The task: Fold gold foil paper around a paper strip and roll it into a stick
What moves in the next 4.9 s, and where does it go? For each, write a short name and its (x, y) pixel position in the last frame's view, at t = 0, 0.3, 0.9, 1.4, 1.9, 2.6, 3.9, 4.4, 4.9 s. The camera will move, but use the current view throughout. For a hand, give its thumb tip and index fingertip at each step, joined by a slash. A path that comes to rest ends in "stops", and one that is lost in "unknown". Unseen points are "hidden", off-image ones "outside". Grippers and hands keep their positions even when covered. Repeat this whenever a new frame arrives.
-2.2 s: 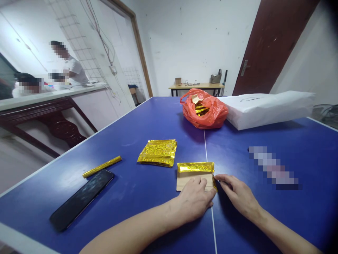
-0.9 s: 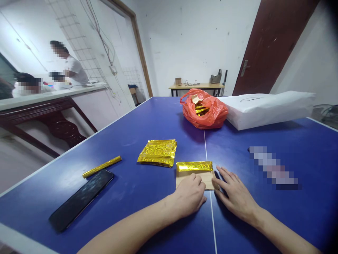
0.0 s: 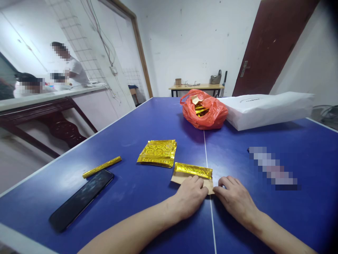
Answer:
gold foil paper sheet with brown backing: (192, 178) (192, 178) (194, 177) (195, 177) (196, 177) (194, 177) (201, 173) stops
left hand: (205, 192)/(202, 195) (204, 192)/(201, 194) (203, 194)/(204, 194) (204, 197)/(208, 196) (203, 198)/(206, 196) (206, 196)/(208, 195) (206, 203)/(200, 193) (204, 191)/(200, 192) (200, 191)/(199, 191)
right hand: (218, 189)/(216, 194) (218, 188)/(215, 192) (215, 191)/(212, 196) (219, 189)/(214, 194) (222, 184)/(215, 181) (218, 186)/(211, 180) (217, 187)/(218, 192) (218, 185)/(221, 189) (218, 184)/(220, 188)

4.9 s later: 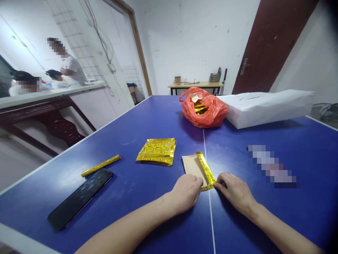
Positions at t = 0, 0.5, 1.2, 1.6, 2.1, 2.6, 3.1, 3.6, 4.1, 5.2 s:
gold foil paper sheet with brown backing: (199, 171) (199, 172) (199, 172) (199, 171) (196, 178) stops
left hand: (199, 189)/(198, 189) (194, 189)/(196, 187) (194, 190)/(191, 192) (195, 192)/(194, 191) (210, 204)/(205, 198) (201, 192)/(199, 194) (203, 191)/(200, 192) (196, 187)/(194, 189) (195, 186)/(195, 188) (192, 184)/(194, 185)
right hand: (217, 182)/(219, 186) (217, 182)/(219, 186) (217, 182)/(219, 186) (215, 185)/(211, 180) (219, 184)/(215, 187) (224, 180)/(217, 182) (211, 194)/(210, 194) (214, 188)/(216, 194) (215, 187)/(218, 193) (217, 185)/(219, 192)

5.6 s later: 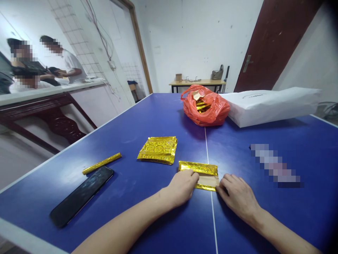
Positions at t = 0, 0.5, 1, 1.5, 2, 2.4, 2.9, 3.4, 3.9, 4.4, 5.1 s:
gold foil paper sheet with brown backing: (198, 176) (198, 176) (198, 176) (199, 176) (199, 176) (200, 176) (199, 175) (199, 176) (198, 176) (198, 176) (204, 179)
left hand: (195, 183)/(195, 184) (192, 183)/(195, 184) (186, 183)/(192, 182) (190, 185)/(192, 187) (193, 187)/(195, 188) (195, 186)/(194, 188) (193, 185)/(194, 187) (190, 185)/(193, 186) (189, 184)/(192, 183) (196, 183)/(195, 185) (205, 197)/(207, 196)

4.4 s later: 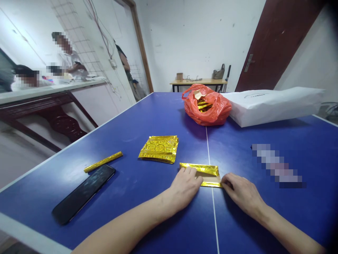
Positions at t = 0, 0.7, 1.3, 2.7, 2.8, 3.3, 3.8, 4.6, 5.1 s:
gold foil paper sheet with brown backing: (200, 175) (206, 178) stops
left hand: (197, 182)/(196, 184) (207, 196)/(209, 195) (205, 200)/(209, 197) (201, 194)/(199, 197) (201, 195)/(199, 197) (203, 198)/(199, 197) (205, 203)/(202, 199) (207, 200)/(205, 201) (207, 204)/(204, 201)
right hand: (225, 183)/(224, 186) (226, 186)/(218, 189) (222, 194)/(218, 199) (221, 192)/(222, 198) (221, 192)/(222, 198) (220, 193)/(222, 198) (218, 196)/(216, 201) stops

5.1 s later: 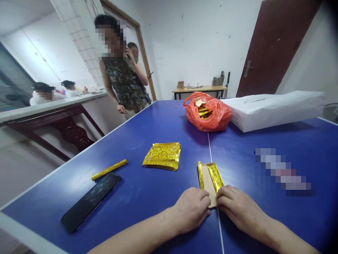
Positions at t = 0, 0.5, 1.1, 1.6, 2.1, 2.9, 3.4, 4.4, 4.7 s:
left hand: (210, 212)/(207, 208) (208, 204)/(207, 204) (206, 201)/(208, 203) (206, 204)/(207, 204) (205, 205)/(209, 204) (205, 202)/(210, 199) (206, 203)/(208, 203) (205, 198)/(210, 196) (207, 197)/(208, 197)
right hand: (222, 202)/(219, 209) (221, 199)/(221, 206) (223, 198)/(222, 205) (224, 199)/(223, 206) (228, 198)/(227, 204) (229, 198)/(219, 197) (218, 208)/(212, 210) (214, 201)/(214, 205) (217, 199)/(216, 203)

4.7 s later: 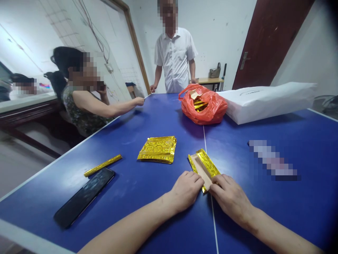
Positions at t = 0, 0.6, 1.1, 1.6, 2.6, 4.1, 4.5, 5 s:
gold foil paper sheet with brown backing: (205, 171) (198, 173) (191, 178) (189, 179) (187, 180) (187, 184) stops
left hand: (202, 187)/(202, 187) (203, 191)/(202, 192) (201, 185)/(199, 188) (198, 186)/(196, 187) (189, 184)/(188, 185) (185, 189)/(186, 189) (187, 199)/(188, 194) (189, 194)/(191, 196)

